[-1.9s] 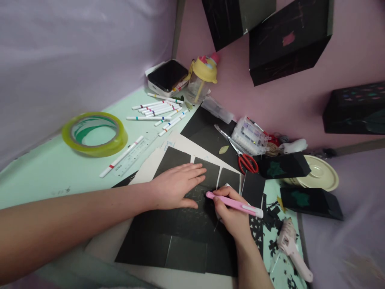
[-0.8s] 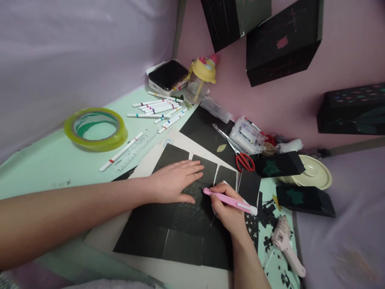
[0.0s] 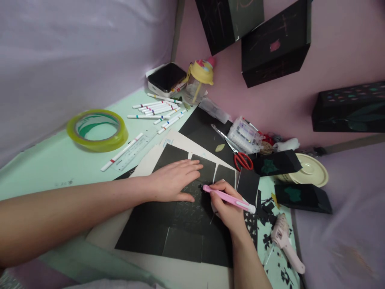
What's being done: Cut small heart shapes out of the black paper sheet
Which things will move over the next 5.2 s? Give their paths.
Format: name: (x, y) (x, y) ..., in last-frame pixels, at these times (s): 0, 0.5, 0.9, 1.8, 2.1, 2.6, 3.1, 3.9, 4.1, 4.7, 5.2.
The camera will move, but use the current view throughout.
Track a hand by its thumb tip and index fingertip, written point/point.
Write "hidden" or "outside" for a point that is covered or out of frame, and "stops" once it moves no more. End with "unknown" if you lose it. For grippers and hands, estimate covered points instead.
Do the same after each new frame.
pink and white craft knife: (229, 198) (229, 196) (229, 193) (227, 196) (228, 195) (228, 195) (224, 196) (212, 195) (210, 195) (244, 194) (233, 197)
right hand: (213, 190)/(211, 191) (213, 187)/(212, 191) (212, 184)/(211, 191) (211, 185)/(210, 196) (211, 184)/(211, 197) (211, 185)/(211, 196) (208, 187)/(206, 192) (204, 188)/(200, 183) (204, 188)/(198, 186) (236, 181)/(238, 179) (221, 187)/(215, 178)

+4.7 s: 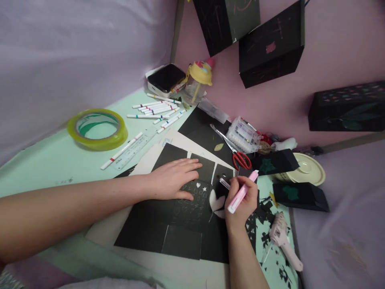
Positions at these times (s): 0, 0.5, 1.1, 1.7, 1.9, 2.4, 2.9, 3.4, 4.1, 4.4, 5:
pink and white craft knife: (242, 192) (231, 195) (225, 197) (226, 196) (226, 196) (227, 193) (228, 190) (228, 194) (230, 195) stops
right hand: (234, 179)/(237, 177) (219, 185)/(214, 177) (213, 191)/(210, 193) (213, 192)/(211, 192) (213, 191)/(211, 192) (212, 188)/(211, 188) (213, 183)/(214, 191) (212, 185)/(210, 186) (214, 185)/(213, 190) (214, 185)/(212, 189) (216, 183)/(216, 193)

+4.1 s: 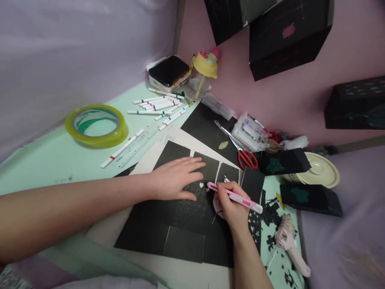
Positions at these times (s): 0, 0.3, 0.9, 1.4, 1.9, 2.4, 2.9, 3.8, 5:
pink and white craft knife: (235, 197) (234, 197) (237, 196) (234, 197) (236, 196) (233, 197) (239, 193) (248, 212) (239, 196)
left hand: (195, 200)/(201, 180) (195, 200)/(201, 180) (195, 199)/(200, 180) (195, 199)/(200, 180) (195, 199)/(200, 180) (196, 200)/(201, 180) (195, 200)/(201, 178) (187, 173)/(189, 176) (182, 203)/(199, 190)
right hand: (218, 185)/(217, 191) (217, 185)/(215, 190) (220, 183)/(220, 194) (218, 185)/(217, 194) (219, 185)/(218, 193) (217, 185)/(217, 194) (226, 181)/(223, 188) (234, 193)/(227, 197) (227, 186)/(222, 185)

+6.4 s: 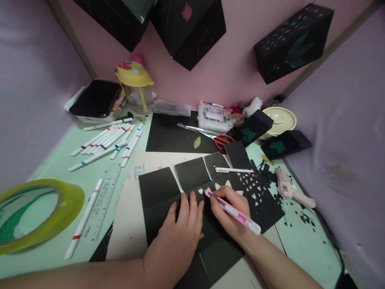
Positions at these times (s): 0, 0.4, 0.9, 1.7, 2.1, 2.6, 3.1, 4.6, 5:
pink and white craft knife: (233, 211) (233, 216) (234, 216) (254, 209) (229, 191) (227, 195) (226, 198) (227, 211) (227, 207)
left hand: (202, 230)/(203, 203) (201, 231)/(203, 204) (202, 231)/(204, 205) (205, 238)/(200, 208) (205, 236)/(201, 205) unknown
right hand: (212, 199)/(212, 202) (212, 201)/(214, 206) (213, 201)/(214, 208) (227, 194)/(226, 190) (210, 185)/(212, 193) (209, 188)/(208, 193) (208, 189)/(207, 195) (206, 197)/(207, 204) (206, 196)/(206, 200)

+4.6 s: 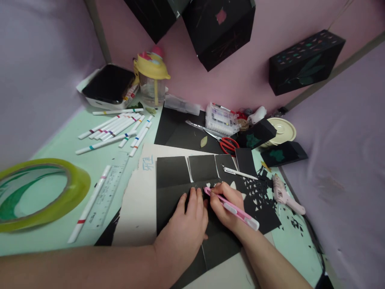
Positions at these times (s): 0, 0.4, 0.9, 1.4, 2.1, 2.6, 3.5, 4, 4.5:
pink and white craft knife: (232, 208) (232, 205) (230, 206) (229, 207) (228, 216) (230, 215) (234, 196) (231, 198) (233, 203)
right hand: (212, 194)/(213, 201) (212, 193)/(212, 196) (211, 192)/(210, 196) (209, 193)/(210, 197) (209, 195)/(210, 203) (210, 195)/(210, 203) (215, 189)/(214, 190) (213, 191)/(213, 191) (213, 195)/(213, 198)

